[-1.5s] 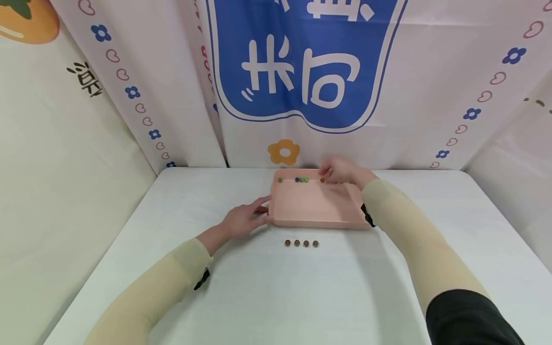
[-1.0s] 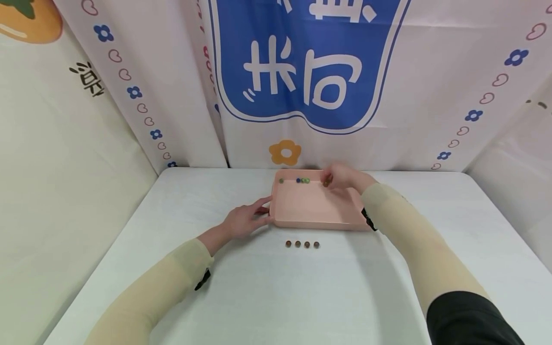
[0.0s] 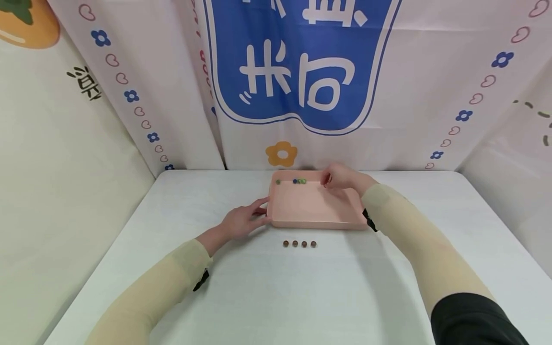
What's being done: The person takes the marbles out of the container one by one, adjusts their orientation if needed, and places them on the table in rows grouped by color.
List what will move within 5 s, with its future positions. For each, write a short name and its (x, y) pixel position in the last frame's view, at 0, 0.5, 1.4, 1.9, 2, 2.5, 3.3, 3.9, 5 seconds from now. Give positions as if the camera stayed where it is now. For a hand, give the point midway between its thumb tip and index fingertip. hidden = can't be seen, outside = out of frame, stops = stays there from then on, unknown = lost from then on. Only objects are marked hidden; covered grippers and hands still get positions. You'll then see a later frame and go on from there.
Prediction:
red glass marble: (323, 184) (322, 186) (334, 204) (334, 222) (333, 228) (325, 243) stops
right hand: (317, 186) (315, 188) (326, 206) (326, 225) (325, 230) (316, 244) (313, 244) (322, 236) (339, 177)

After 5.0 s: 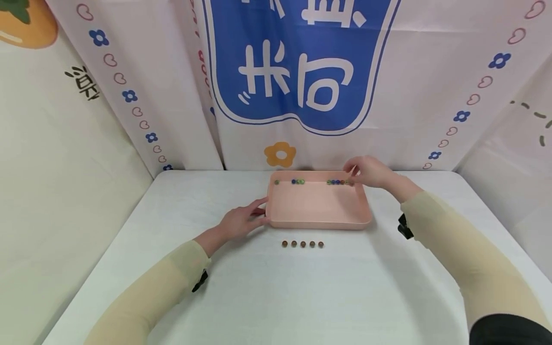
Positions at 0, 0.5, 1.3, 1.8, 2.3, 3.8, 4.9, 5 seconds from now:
red glass marble: (342, 182) (342, 182) (342, 182) (342, 183) (341, 185) (341, 189) (341, 231) (338, 236)
right hand: (338, 177) (336, 178) (335, 183) (335, 184) (337, 187) (334, 192) (333, 235) (330, 238)

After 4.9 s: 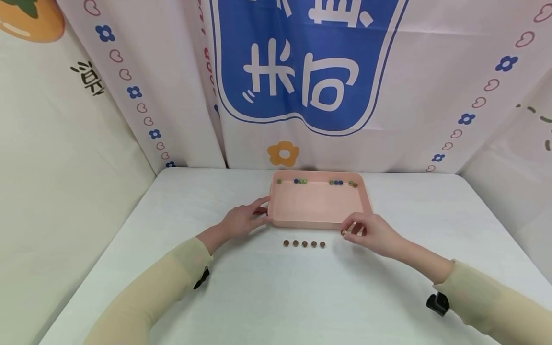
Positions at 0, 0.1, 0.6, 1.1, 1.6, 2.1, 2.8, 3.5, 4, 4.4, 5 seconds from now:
red glass marble: (343, 232) (341, 236) (333, 243) stops
right hand: (335, 235) (333, 238) (325, 246) (323, 246) (331, 239) (346, 200) (347, 181) (346, 184) (346, 184) (349, 188) (348, 188)

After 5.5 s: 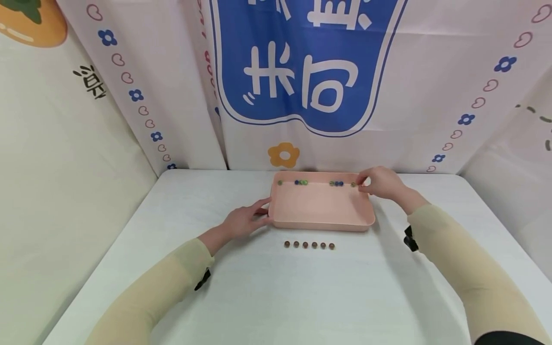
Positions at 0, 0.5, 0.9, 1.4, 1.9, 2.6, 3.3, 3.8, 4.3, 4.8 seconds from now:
red glass marble: (358, 186) (355, 194) (351, 214) (346, 238) (343, 244) stops
right hand: (350, 187) (347, 196) (343, 216) (338, 241) (334, 246) (331, 248) (333, 227) (331, 194) (322, 185) (322, 186)

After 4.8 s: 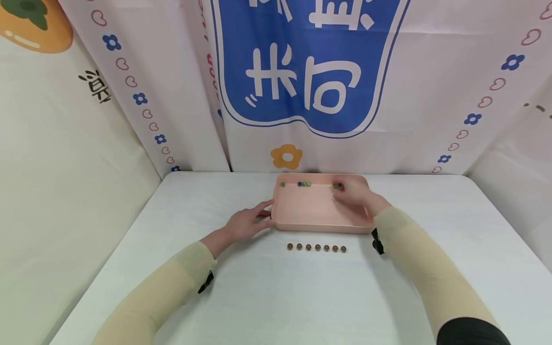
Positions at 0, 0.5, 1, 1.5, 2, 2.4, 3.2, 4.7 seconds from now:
green glass marble: (335, 185) (334, 191) (332, 190) (331, 197) (325, 207) (310, 221) (290, 250) (288, 255)
right hand: (325, 188) (328, 195) (326, 191) (323, 198) (317, 209) (301, 223) (282, 252) (292, 229)

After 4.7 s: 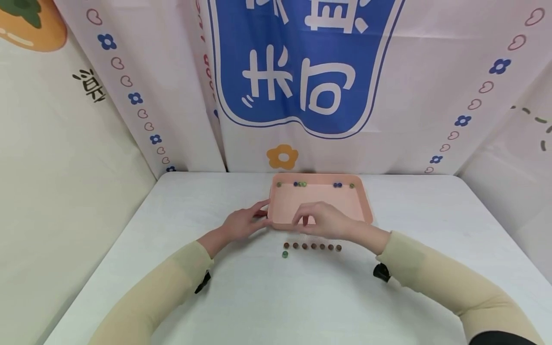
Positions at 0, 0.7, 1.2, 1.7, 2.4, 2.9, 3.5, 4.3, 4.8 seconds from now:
green glass marble: (304, 184) (304, 184) (304, 184) (304, 184) (306, 186) (308, 189) (308, 188) (314, 197) (316, 213)
right hand: (288, 228) (304, 194) (304, 178) (297, 183) (301, 191) (308, 193) (303, 190) (306, 201) (307, 215)

